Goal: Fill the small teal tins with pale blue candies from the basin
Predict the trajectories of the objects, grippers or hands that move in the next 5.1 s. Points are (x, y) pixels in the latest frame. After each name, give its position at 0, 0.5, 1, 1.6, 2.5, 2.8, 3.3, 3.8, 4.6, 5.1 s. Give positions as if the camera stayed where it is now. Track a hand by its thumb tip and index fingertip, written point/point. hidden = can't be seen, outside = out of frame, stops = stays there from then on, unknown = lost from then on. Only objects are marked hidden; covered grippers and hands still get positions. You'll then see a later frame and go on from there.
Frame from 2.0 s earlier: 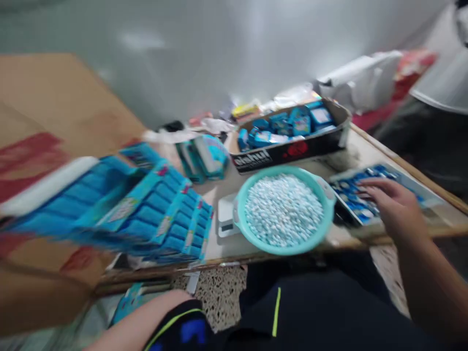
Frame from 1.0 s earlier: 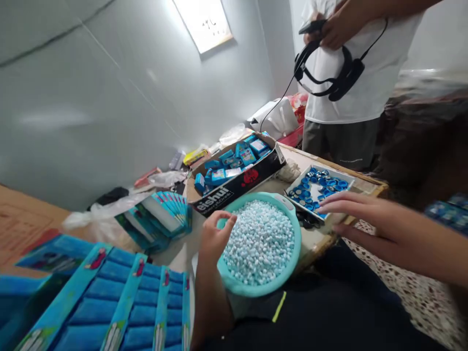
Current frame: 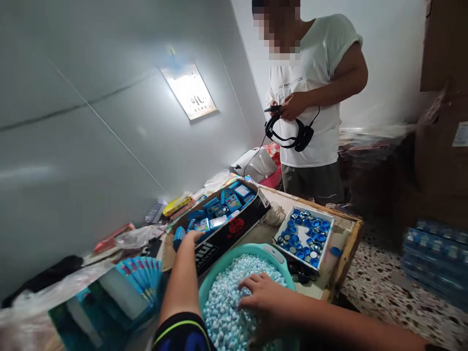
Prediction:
small teal candy tin: (180, 237) (188, 266) (199, 305) (209, 298) (204, 308) (216, 269) (222, 261) (243, 266) (222, 293) (227, 294)
handful of pale blue candies: hidden hidden hidden hidden hidden hidden hidden hidden (252, 300) (220, 262)
right hand: outside/(234, 314) (245, 333)/(233, 283) (251, 317)/(244, 285) (268, 333)/(249, 291) (259, 315)/(248, 302) (260, 315)/(251, 306) outside/(253, 314) (269, 350)/(253, 335) (248, 318)/(244, 317) (209, 278)/(213, 278)

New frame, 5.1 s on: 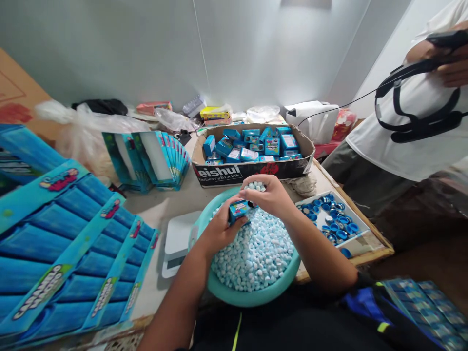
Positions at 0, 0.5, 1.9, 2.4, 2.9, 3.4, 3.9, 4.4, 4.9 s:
small teal candy tin: (240, 212) (237, 221) (237, 214) (237, 215) (237, 218) (243, 217) stops
left hand: (245, 217)/(241, 197) (265, 211)/(250, 169) (248, 207)/(249, 198) (251, 211)/(253, 202) (250, 211)/(254, 202) (257, 213)/(261, 205) (257, 215)/(263, 204) (246, 210)/(258, 201) (249, 209)/(256, 204)
right hand: (240, 193)/(241, 195) (242, 186)/(242, 188) (239, 183)/(238, 185) (242, 188)/(240, 188) (243, 189)/(242, 190) (250, 189)/(248, 194) (255, 190)/(250, 194) (257, 187)/(249, 191) (260, 190)/(246, 197)

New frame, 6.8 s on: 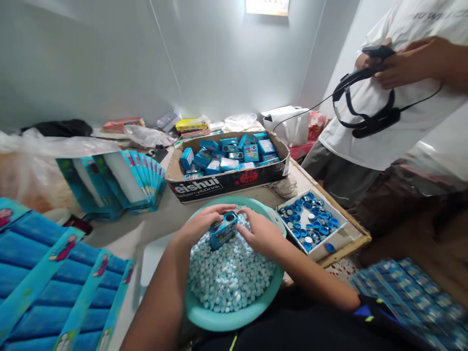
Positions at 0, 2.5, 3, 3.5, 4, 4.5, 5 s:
small teal candy tin: (224, 230) (221, 242) (222, 239) (224, 237) (226, 235) (226, 233) (226, 229)
left hand: (222, 220)/(236, 208) (234, 235)/(239, 227) (227, 236)/(238, 224) (233, 230)/(242, 220) (234, 227)/(240, 220) (234, 227)/(240, 218) (233, 243)/(240, 214)
right hand: (237, 225)/(237, 217) (232, 204)/(235, 212) (234, 205)/(233, 216) (238, 222)/(234, 217) (235, 230)/(231, 225) (235, 231)/(232, 230) (230, 235)/(227, 228)

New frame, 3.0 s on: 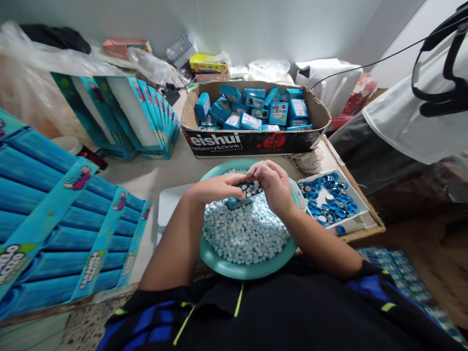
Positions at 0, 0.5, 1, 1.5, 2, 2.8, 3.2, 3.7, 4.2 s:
small teal candy tin: (238, 200) (240, 198) (242, 196) (242, 194) (242, 191) (243, 192) (243, 192) (244, 191) (241, 187)
left hand: (246, 198)/(257, 188) (252, 193)/(260, 184) (254, 190)/(258, 184) (253, 190)/(257, 182) (250, 206)/(258, 178) (246, 211)/(259, 178) (245, 210)/(258, 179) (251, 209)/(258, 179) (247, 193)/(255, 174)
right hand: (262, 166)/(257, 178) (259, 186)/(254, 180) (256, 193)/(252, 187) (254, 195)/(252, 193) (249, 198)/(246, 190) (246, 199)/(251, 197) (246, 196)/(254, 192) (242, 205)/(252, 190) (274, 168)/(263, 170)

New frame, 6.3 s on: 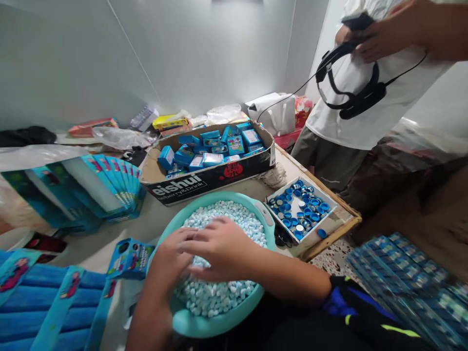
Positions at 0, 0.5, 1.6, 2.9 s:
small teal candy tin: (132, 259) (132, 259) (132, 259) (104, 251)
left hand: (194, 241)/(201, 237) (202, 237)/(201, 223) (218, 261)/(225, 235) (125, 250)/(76, 233)

